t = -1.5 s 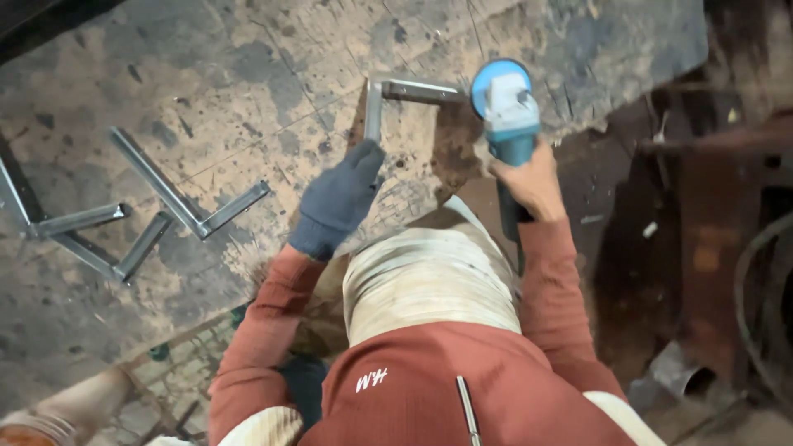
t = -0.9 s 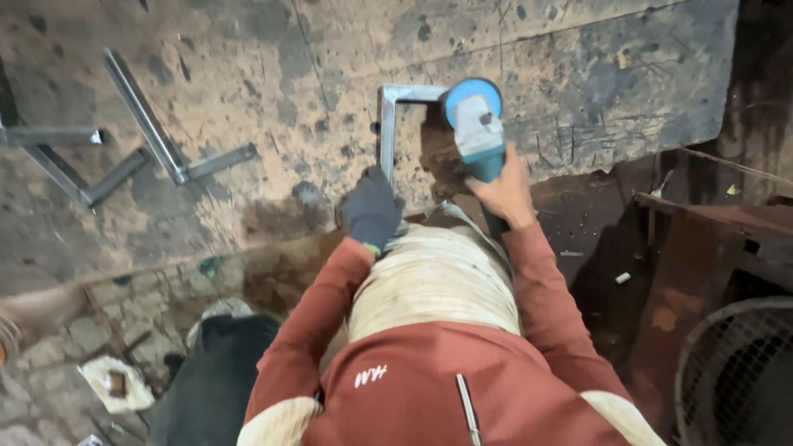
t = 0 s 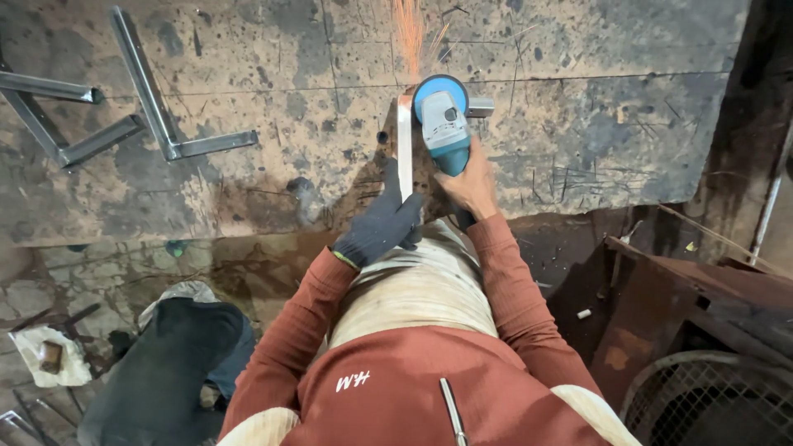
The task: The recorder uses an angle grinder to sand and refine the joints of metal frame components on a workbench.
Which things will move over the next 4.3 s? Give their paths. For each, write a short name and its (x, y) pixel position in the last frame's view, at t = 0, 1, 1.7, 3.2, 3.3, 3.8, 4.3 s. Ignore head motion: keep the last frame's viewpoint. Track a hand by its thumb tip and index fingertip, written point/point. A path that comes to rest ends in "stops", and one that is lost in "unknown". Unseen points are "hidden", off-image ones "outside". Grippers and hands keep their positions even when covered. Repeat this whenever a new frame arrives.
blue and silver angle grinder: (447, 141) (450, 136) (547, 162) (451, 207) (451, 206) (446, 205) (450, 200)
L-shaped steel tube frame piece: (404, 126) (405, 130) (402, 131) (469, 151) (470, 149) (472, 154) (482, 152)
left hand: (418, 199)/(385, 159) (418, 213)/(385, 176) (430, 182)/(417, 185) (403, 214)/(399, 187) (404, 212)/(398, 183) (411, 217)/(400, 198) (412, 218)/(402, 192)
right hand: (437, 172)/(465, 125) (439, 166)/(462, 136) (516, 183)/(544, 166) (448, 237)/(469, 205) (450, 237)/(471, 200) (443, 237)/(465, 205) (446, 233)/(472, 204)

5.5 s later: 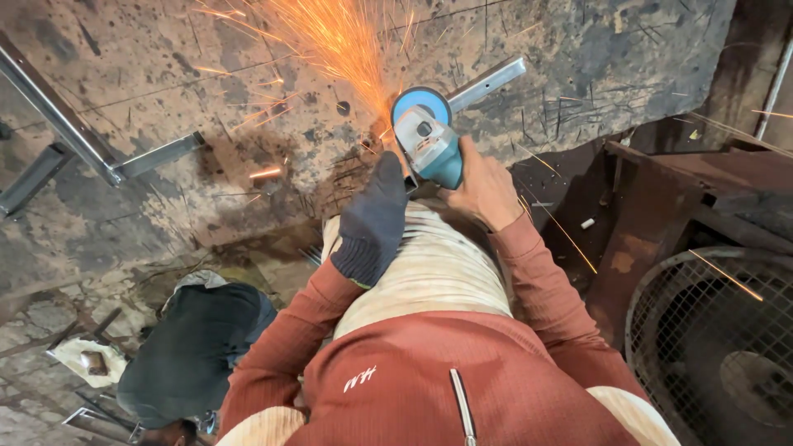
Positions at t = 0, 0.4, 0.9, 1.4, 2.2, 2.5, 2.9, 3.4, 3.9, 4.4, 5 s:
blue and silver angle grinder: (434, 151) (434, 148) (470, 155) (434, 156) (430, 152) (446, 152) (436, 152) (431, 151) (422, 128) (434, 144) (430, 150)
L-shaped steel tube frame piece: (463, 98) (461, 99) (408, 128) (455, 94) (456, 94) (464, 88) (459, 94) (454, 94) stops
left hand: (396, 185)/(392, 159) (393, 182)/(389, 156) (391, 161)/(377, 144) (387, 169)/(375, 139) (395, 166)/(378, 141) (393, 155)/(375, 138) (393, 153)/(375, 137) (392, 150)/(369, 131) (392, 152)/(374, 133) (372, 127)/(346, 111) (365, 101)/(346, 87)
right hand: (441, 191)/(461, 147) (445, 184)/(459, 144) (464, 197)/(465, 168) (439, 197)/(454, 158) (437, 191)/(452, 149) (446, 192)/(469, 142) (437, 192)/(455, 142) (433, 192)/(449, 147) (428, 167)/(444, 125) (434, 183)/(456, 134) (431, 188)/(449, 145)

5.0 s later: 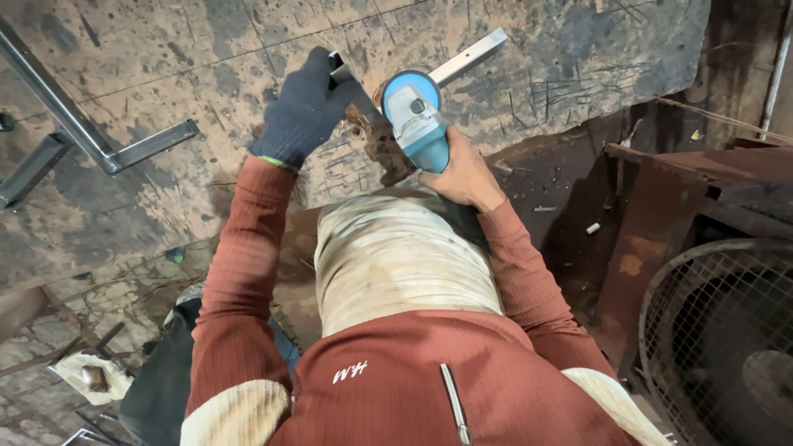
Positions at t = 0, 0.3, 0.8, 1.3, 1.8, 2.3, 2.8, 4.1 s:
blue and silver angle grinder: (423, 138) (429, 132) (423, 134) (436, 140) (430, 133) (427, 127) (427, 120) (423, 130)
L-shaped steel tube frame piece: (444, 73) (452, 71) (444, 74) (437, 78) (440, 85) (444, 85) (445, 85) (429, 80)
left hand: (354, 85)/(334, 71) (375, 103)/(347, 87) (387, 128)/(358, 114) (398, 188)/(401, 162) (408, 194)/(414, 182) (415, 192)/(418, 190) (413, 194)/(417, 188) (392, 182)/(399, 159)
right hand: (424, 176)/(443, 132) (430, 171)/(452, 122) (427, 176)/(446, 126) (428, 175)/(447, 135) (438, 171)/(445, 125) (434, 166)/(439, 118) (433, 158)/(439, 109) (430, 169)/(437, 124)

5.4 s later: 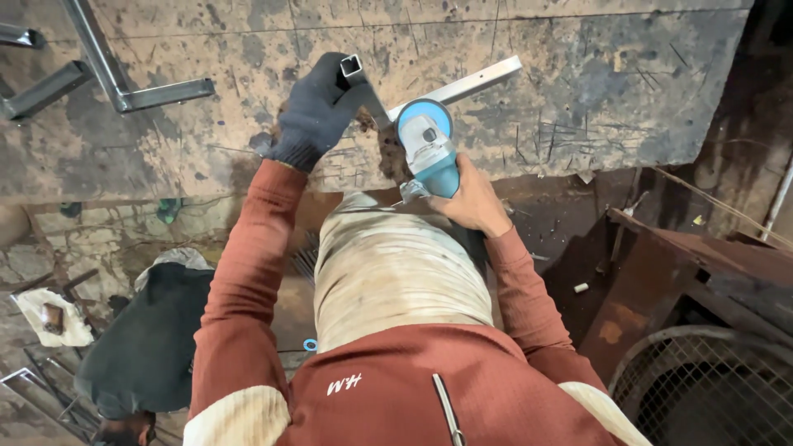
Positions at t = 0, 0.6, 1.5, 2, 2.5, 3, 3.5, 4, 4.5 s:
blue and silver angle grinder: (432, 162) (433, 152) (452, 152) (529, 109) (514, 102) (464, 117) (496, 110) (566, 161) (563, 173)
L-shaped steel tube frame piece: (428, 100) (449, 92) (405, 110) (415, 107) (412, 106) (406, 105) (411, 108) (394, 114) (389, 95)
left hand: (362, 89)/(350, 64) (366, 79)/(351, 58) (381, 127)/(363, 99) (378, 148)/(374, 118) (376, 146)/(372, 119) (377, 144)/(374, 113) (380, 143)/(374, 115) (341, 149)/(337, 119) (376, 151)/(359, 145)
right hand: (432, 199)/(451, 163) (431, 189)/(448, 148) (449, 188)/(465, 150) (510, 143)/(526, 115) (501, 137)/(521, 108) (456, 156)/(474, 117) (481, 146)/(510, 110) (537, 180)/(551, 162) (531, 191)/(545, 174)

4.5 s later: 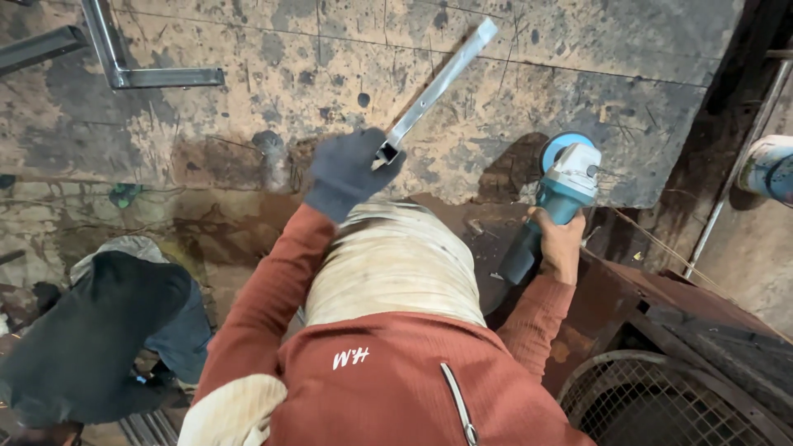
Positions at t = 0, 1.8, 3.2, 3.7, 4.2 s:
blue and silver angle grinder: (565, 196) (551, 184) (522, 141) (476, 125) (511, 139)
L-shaped steel tube frame piece: (421, 105) hidden (480, 85) (481, 88) (482, 92)
right hand: (535, 209)/(548, 196) (519, 204)/(543, 191) (495, 159)/(519, 142) (455, 147)/(480, 118) (485, 159)/(502, 142)

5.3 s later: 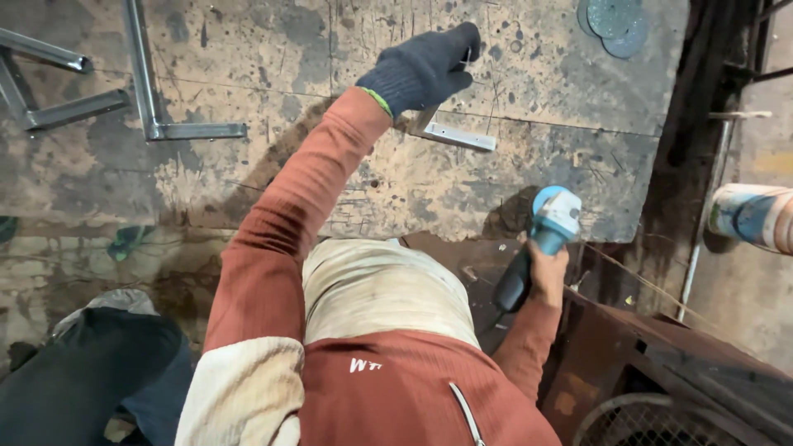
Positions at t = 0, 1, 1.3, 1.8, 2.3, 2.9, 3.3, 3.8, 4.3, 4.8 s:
blue and silver angle grinder: (551, 232) (524, 193) (510, 191) (525, 207) (528, 210) (524, 222) (518, 213) (527, 207) (529, 193) (529, 183)
L-shaped steel tube frame piece: (431, 124) (208, 84) outside outside outside outside outside outside hidden hidden
L-shaped steel tube frame piece: (145, 93) (145, 93) (145, 93) (145, 93) (254, 136) (220, 55) (298, 113) (330, 162) (358, 158) (367, 151)
left hand: (466, 78)/(466, 53) (222, 150)/(242, 159) outside outside (232, 9)/outside (249, 82)/(213, 60) (341, 169)/(334, 145) (394, 209)/(393, 209) (435, 151)/(437, 144) (429, 142)/(440, 124)
right hand: (528, 238)/(534, 233) (498, 207)/(516, 203) (487, 205)/(504, 199) (498, 219)/(516, 209) (502, 227)/(523, 216) (499, 235)/(512, 225) (495, 229)/(506, 218) (502, 224)/(518, 210) (505, 215)/(528, 199) (497, 211)/(518, 193)

